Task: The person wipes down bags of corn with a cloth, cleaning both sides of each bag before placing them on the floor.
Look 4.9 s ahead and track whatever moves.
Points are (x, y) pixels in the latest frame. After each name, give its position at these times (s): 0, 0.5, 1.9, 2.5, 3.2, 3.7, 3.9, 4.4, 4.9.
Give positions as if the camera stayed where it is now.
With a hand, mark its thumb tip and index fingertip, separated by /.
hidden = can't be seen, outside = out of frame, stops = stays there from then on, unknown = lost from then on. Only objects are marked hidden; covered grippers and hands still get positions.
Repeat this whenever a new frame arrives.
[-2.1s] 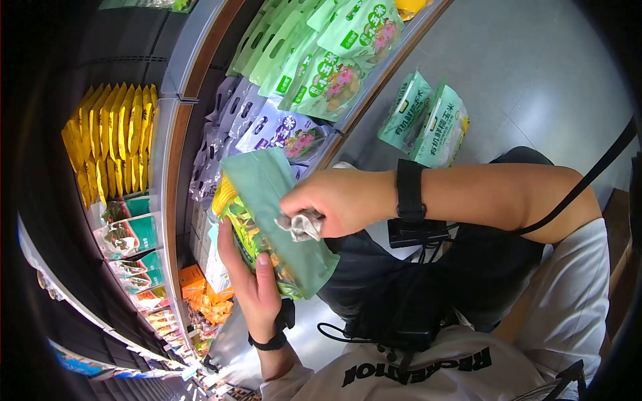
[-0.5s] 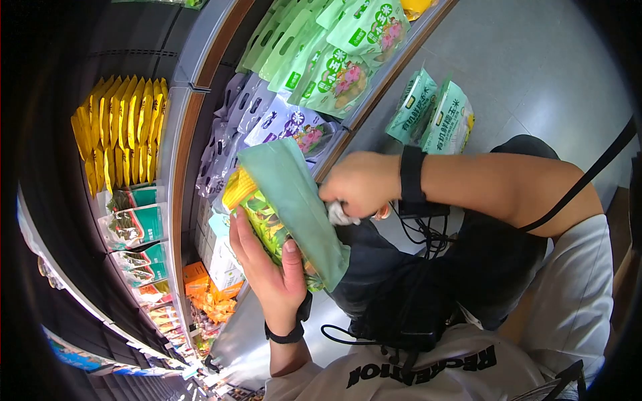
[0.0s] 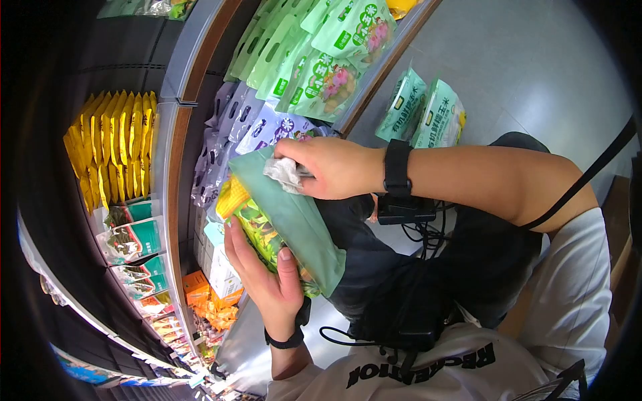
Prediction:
white cloth: (285, 174) (308, 204) (272, 218) (336, 282) (251, 149) (284, 196) (303, 233) (267, 155) (324, 258)
mint green bag of corn: hidden hidden (270, 229) (257, 239) (265, 229) (261, 232) (253, 242) (258, 243) (257, 239)
right hand: (296, 182)/(284, 165) (313, 208)/(305, 202) (287, 220)/(281, 207) (341, 287)/(326, 280) (253, 165)/(243, 157) (288, 213)/(274, 208) (309, 250)/(294, 246) (270, 167)/(257, 163) (323, 264)/(306, 258)

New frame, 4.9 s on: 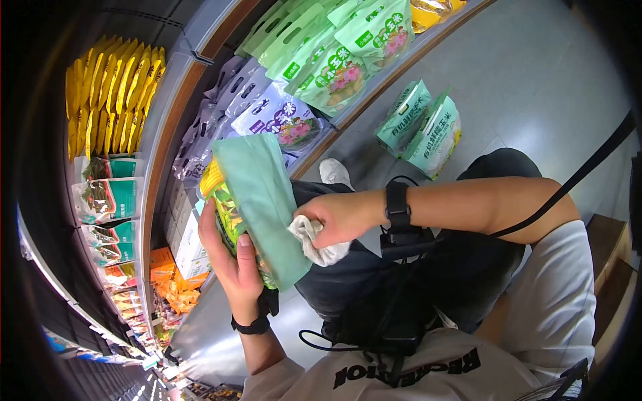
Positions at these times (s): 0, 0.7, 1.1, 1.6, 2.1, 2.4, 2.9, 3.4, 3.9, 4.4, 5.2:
white cloth: (315, 242) (280, 238) (278, 168) (291, 199) (313, 149) (289, 123) (293, 220) (334, 251) (283, 147) (257, 161) (283, 178)
mint green bag of corn: (251, 209) (244, 213) (243, 220) (236, 222) (249, 218) (266, 208) (246, 215) (244, 225) (250, 220) (260, 221) (248, 224)
left hand: (244, 234)/(212, 203) (242, 232)/(208, 203) (259, 239)/(216, 207) (276, 227)/(226, 195) (270, 237)/(226, 202) (275, 236)/(231, 200) (235, 245)/(207, 215) (237, 253)/(209, 225) (248, 246)/(212, 218) (265, 238)/(223, 206) (278, 234)/(232, 201)
right hand: (314, 247)/(296, 240) (288, 254)/(273, 244) (277, 173)/(256, 162) (291, 208)/(266, 196) (311, 153)/(291, 139) (285, 132)/(270, 118) (294, 230)/(274, 223) (342, 252)/(331, 246) (283, 155)/(269, 139) (264, 175)/(254, 156) (289, 207)/(273, 191)

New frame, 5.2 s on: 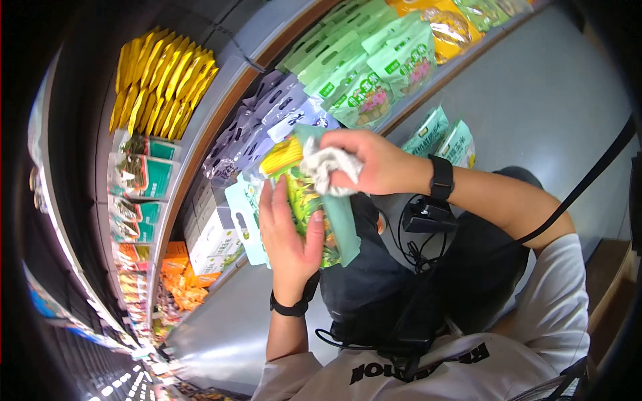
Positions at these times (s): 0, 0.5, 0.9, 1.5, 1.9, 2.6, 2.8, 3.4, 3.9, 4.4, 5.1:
white cloth: (328, 166) (324, 148) (341, 128) (350, 133) (359, 128) (505, 70) (496, 65) (608, 152) (582, 113) (559, 107) (440, 76)
mint green bag of corn: (293, 200) (307, 198) (311, 194) (303, 192) (295, 170) (356, 138) (390, 125) (512, 153) (487, 158) (507, 155) (507, 155)
left hand: (316, 213)/(281, 180) (349, 246)/(324, 206) (233, 253)/(219, 245) (219, 193)/(229, 190) (209, 159)/(217, 156) (288, 35)/(330, 39) outside/(380, 12) (589, 119)/(578, 103) (536, 139)/(531, 131) (500, 133)/(498, 131) (377, 139)/(373, 137)
right hand: (329, 190)/(318, 175) (329, 158)/(325, 139) (342, 139)/(345, 126) (347, 145)/(353, 127) (368, 138)/(365, 124) (501, 83)/(497, 72) (494, 76)/(486, 66) (609, 152)/(605, 137) (582, 123)/(579, 121) (560, 115)/(561, 105) (442, 83)/(440, 74)

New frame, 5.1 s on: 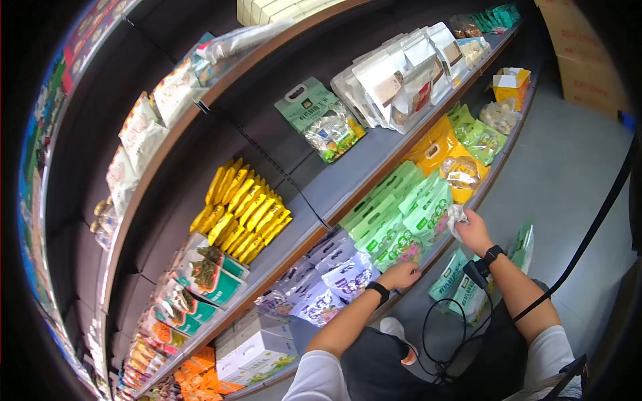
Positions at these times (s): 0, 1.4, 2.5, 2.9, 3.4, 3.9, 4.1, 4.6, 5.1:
white cloth: (456, 219) (454, 222) (503, 210) (484, 208) (478, 215) (482, 215) (481, 216) (484, 216) (486, 221)
mint green bag of corn: (321, 120) (321, 120) (320, 120) (315, 130) (304, 148) (312, 140) (313, 140) (319, 139) (331, 139)
left hand: (419, 273)/(415, 273) (409, 272)/(407, 271) (318, 141)/(315, 144) (316, 153)/(315, 154) (315, 179)/(313, 183) (326, 184)/(326, 186) (329, 184)/(328, 188) (333, 188)/(333, 189) (329, 195)/(330, 195)
right hand: (458, 223)/(456, 217) (455, 227)/(450, 217) (504, 212)/(499, 205) (487, 212)/(484, 208) (480, 216)/(475, 212) (484, 217)/(479, 213) (485, 219)/(480, 215) (489, 218)/(486, 214) (490, 226)/(489, 221)

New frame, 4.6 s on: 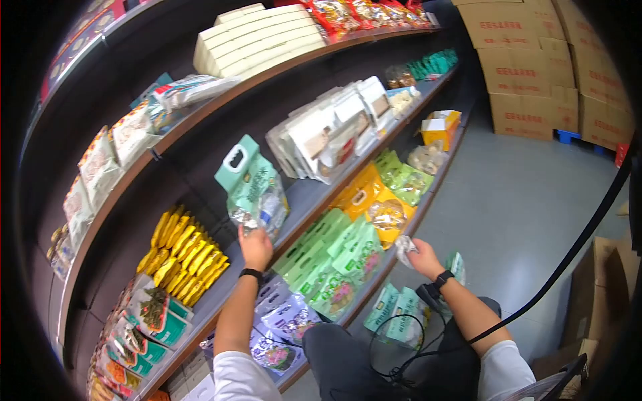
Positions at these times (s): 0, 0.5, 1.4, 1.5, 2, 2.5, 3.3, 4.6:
white cloth: (404, 250) (407, 254) (408, 250) (410, 247) (388, 259) (385, 261) (389, 260) (359, 363)
mint green bag of corn: (253, 190) (262, 191) (255, 200) (257, 199) (266, 201) (267, 196) (254, 191) (303, 355)
left hand: (265, 235)/(265, 236) (262, 241)/(262, 242) (240, 179)/(237, 177) (248, 180)/(246, 176) (268, 176)/(263, 174) (253, 155)/(244, 162) (186, 136)/(192, 149) (248, 345)/(248, 351)
right hand: (409, 251)/(406, 248) (411, 258)/(410, 254) (414, 253)/(413, 249) (415, 251)/(414, 247) (396, 261)/(396, 257) (392, 264)/(390, 259) (390, 261)/(387, 258) (337, 349)/(336, 357)

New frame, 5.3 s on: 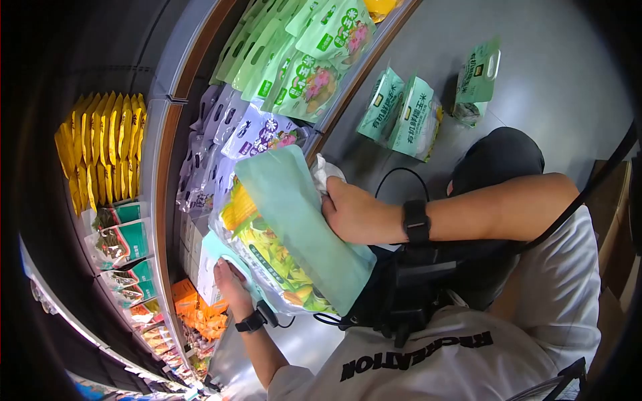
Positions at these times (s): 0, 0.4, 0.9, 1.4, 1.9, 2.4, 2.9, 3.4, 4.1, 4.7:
white cloth: (325, 174) (300, 180) (282, 178) (299, 172) (238, 151) (243, 238) (253, 254) (225, 208) (226, 232) (216, 210)
mint green bag of corn: (283, 231) (273, 238) (249, 238) (268, 235) hidden hidden hidden hidden hidden hidden
left hand: (220, 260)/(227, 263) (296, 311)/(247, 265) (214, 277)/(200, 233) unknown
right hand: (323, 201)/(333, 201) (302, 210)/(309, 204) (284, 211)/(289, 207) (297, 202)/(298, 199) (247, 173)/(236, 167) (256, 237)/(246, 227) (267, 249)/(259, 235) (240, 214)/(236, 203) (248, 232)/(240, 220) (231, 220)/(229, 208)

